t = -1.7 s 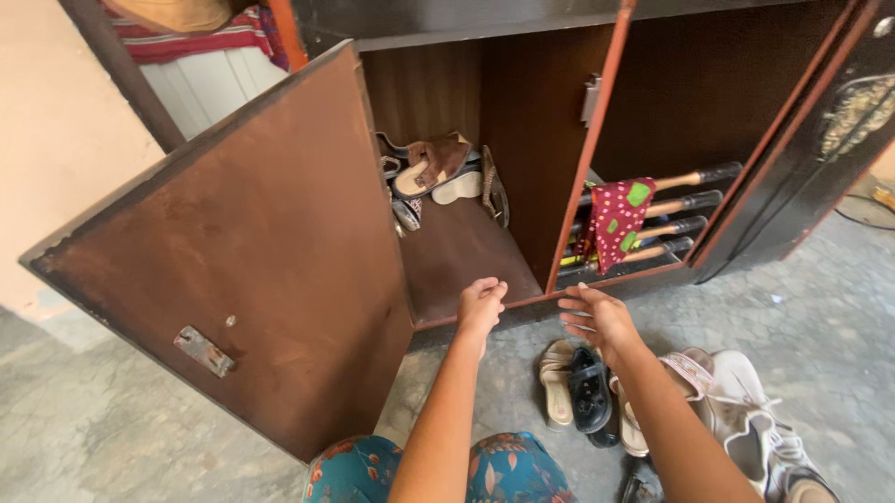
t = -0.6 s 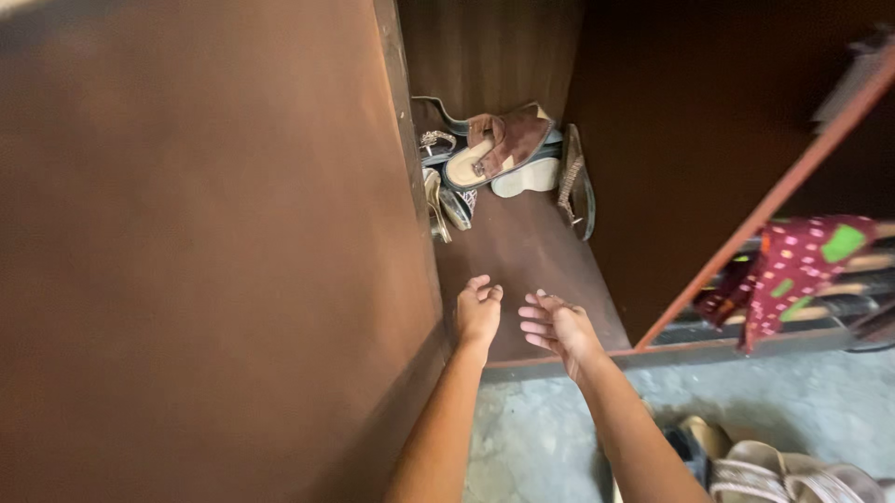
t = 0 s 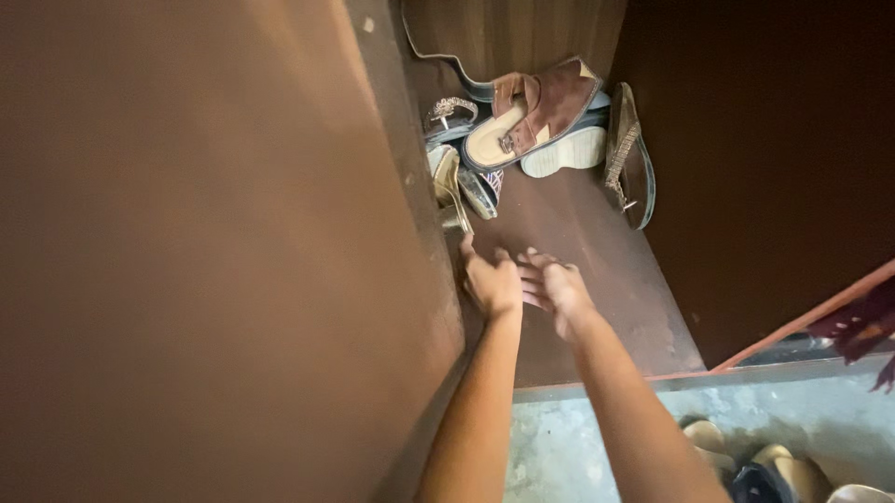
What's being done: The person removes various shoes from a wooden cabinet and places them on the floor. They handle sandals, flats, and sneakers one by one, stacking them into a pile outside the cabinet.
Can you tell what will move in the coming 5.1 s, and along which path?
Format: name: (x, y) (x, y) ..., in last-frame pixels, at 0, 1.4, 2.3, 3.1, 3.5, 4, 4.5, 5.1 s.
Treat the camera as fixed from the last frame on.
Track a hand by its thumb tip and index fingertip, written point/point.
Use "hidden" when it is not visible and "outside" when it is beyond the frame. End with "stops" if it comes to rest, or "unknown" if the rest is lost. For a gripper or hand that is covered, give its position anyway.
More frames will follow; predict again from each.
beige slide sandal: (447, 189) (466, 230) (542, 295) (652, 350) (803, 413) outside outside outside
left hand: (500, 253)/(469, 238) (513, 210)/(476, 230) (564, 324)/(567, 312) (726, 467)/(725, 450) outside outside outside outside
right hand: (537, 254)/(520, 258) (529, 245)/(513, 243) (589, 329)/(595, 312) (751, 449)/(747, 404) outside outside outside outside

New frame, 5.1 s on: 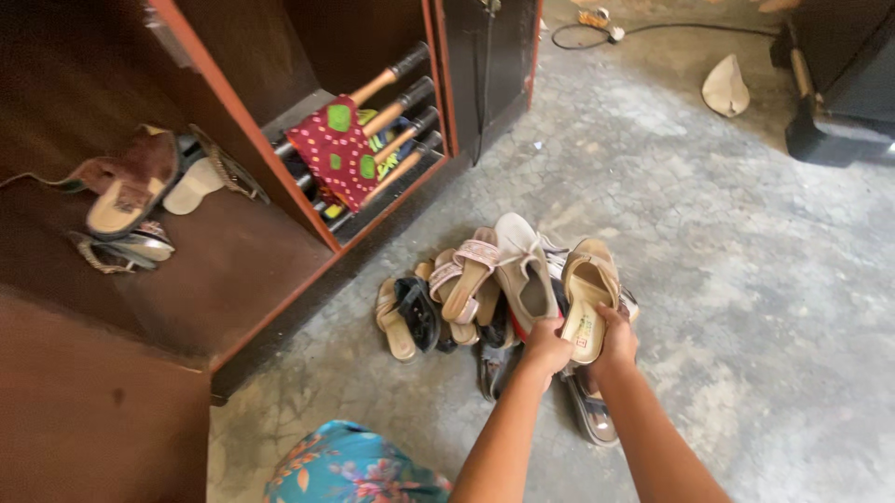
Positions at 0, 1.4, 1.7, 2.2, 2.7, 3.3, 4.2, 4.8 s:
beige slide sandal: (589, 298) (595, 335) (589, 335) (586, 325) (586, 325) (586, 325) (586, 325) hidden
left hand: (576, 345)/(581, 331) (583, 356)/(567, 343) (560, 328)/(554, 321) (515, 286)/(510, 287) (416, 274)/(403, 265) (309, 298)/(298, 288) (174, 306)/(169, 298) (151, 268)/(149, 266)
right hand: (601, 307)/(598, 308) (612, 340)/(611, 338) (594, 325)/(591, 322) (560, 290)/(557, 284) (461, 264)/(451, 260) (353, 271)/(342, 265) (191, 273)/(186, 273) (166, 241)/(166, 242)

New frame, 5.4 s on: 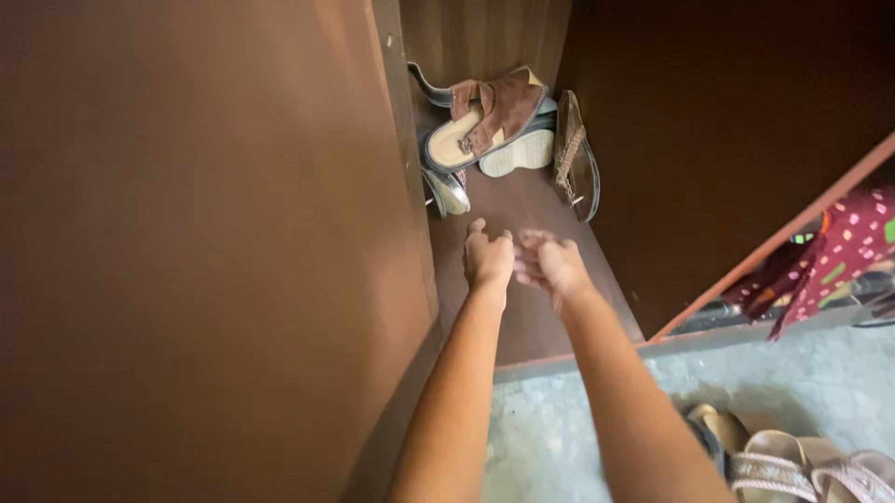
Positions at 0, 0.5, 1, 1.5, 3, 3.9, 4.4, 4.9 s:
brown embellished thong sandal: (434, 193) (434, 193) (411, 175) (424, 191) (464, 253) (507, 268) (522, 283) (557, 304)
left hand: (505, 235)/(480, 221) (478, 220)/(450, 206) (467, 211)/(442, 194) (461, 236)/(463, 230) (492, 268)/(471, 269) (496, 298)/(464, 273) (507, 316)/(484, 281) (539, 352)/(510, 306)
right hand: (534, 244)/(523, 235) (536, 271)/(528, 266) (525, 272)/(517, 266) (538, 266)/(529, 260) (526, 257)/(527, 262) (533, 276)/(531, 271) (548, 304)/(548, 295) (594, 339)/(602, 319)

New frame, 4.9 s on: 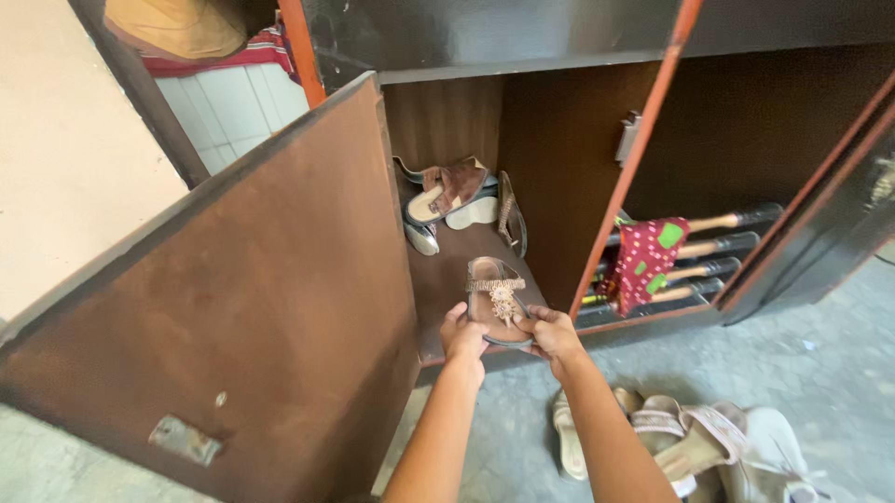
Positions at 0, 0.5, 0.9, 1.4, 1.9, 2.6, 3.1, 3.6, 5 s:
brown embellished thong sandal: (496, 300) (523, 308) (527, 312) (576, 321) (657, 362) (709, 415) (706, 466) (774, 500) outside
left hand: (485, 330)/(467, 305) (509, 350)/(489, 319) (517, 358)/(493, 324) (567, 370)/(550, 331) (647, 407)/(633, 365) (714, 449)/(708, 414) (726, 487)/(713, 464) outside outside
right hand: (517, 316)/(526, 309) (550, 337)/(553, 324) (561, 347)/(561, 332) (619, 356)/(615, 349) (715, 404)/(705, 393) (784, 467)/(774, 459) outside outside outside

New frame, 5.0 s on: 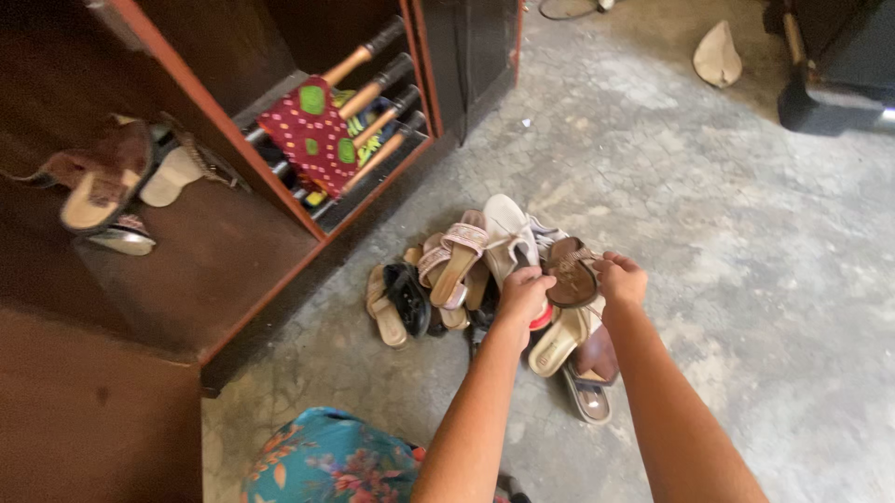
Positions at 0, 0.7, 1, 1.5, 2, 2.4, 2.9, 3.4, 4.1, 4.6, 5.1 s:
brown embellished thong sandal: (571, 271) (587, 260) stops
brown embellished thong sandal: (207, 154) (207, 154) (207, 154) (207, 154) (207, 154) (207, 154) (207, 154) (207, 154) (180, 152) (178, 143) (203, 185)
left hand: (553, 280)/(547, 274) (421, 238)/(408, 232) (354, 240)/(342, 234) (242, 273)/(229, 269) (142, 284)/(147, 286) (133, 279)/(152, 283) (156, 249)/(163, 256) (185, 225)/(187, 233) (187, 209)/(194, 219) stops
right hand: (598, 266)/(603, 257) (494, 219)/(491, 210) (423, 217)/(417, 208) (311, 221)/(305, 215) (226, 244)/(217, 239) (213, 239)/(207, 231) (223, 215)/(222, 210) (231, 196)/(237, 187) (206, 187)/(219, 166) (217, 207)/(201, 180) (210, 199)/(214, 196)

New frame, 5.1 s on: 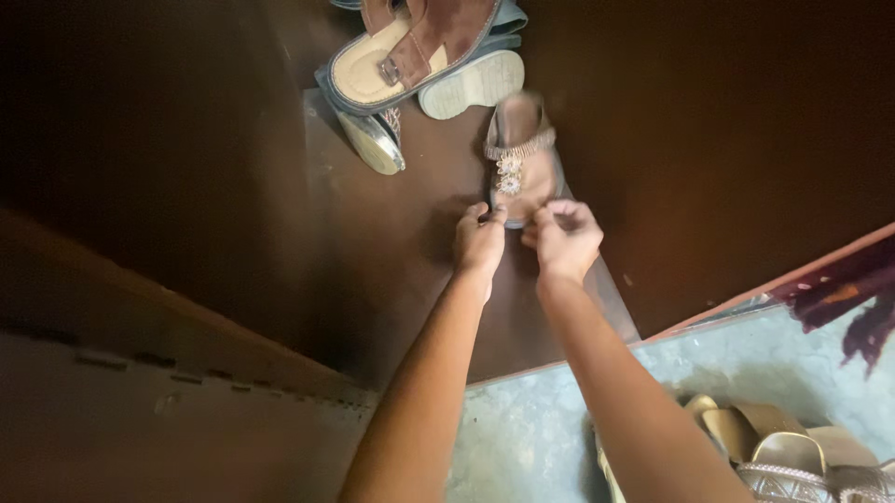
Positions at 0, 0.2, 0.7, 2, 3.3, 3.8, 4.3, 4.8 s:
brown embellished thong sandal: (523, 159) (519, 179) (522, 251) (558, 323) (815, 496) (758, 460) (684, 465) (666, 470)
left hand: (501, 205)/(483, 205) (505, 221)/(489, 213) (503, 298)/(502, 285) (540, 441)/(541, 409) outside outside outside outside/(630, 492)
right hand: (541, 208)/(546, 205) (538, 232)/(561, 225) (554, 301)/(541, 298) (638, 450)/(614, 427) outside outside outside outside/(700, 502)

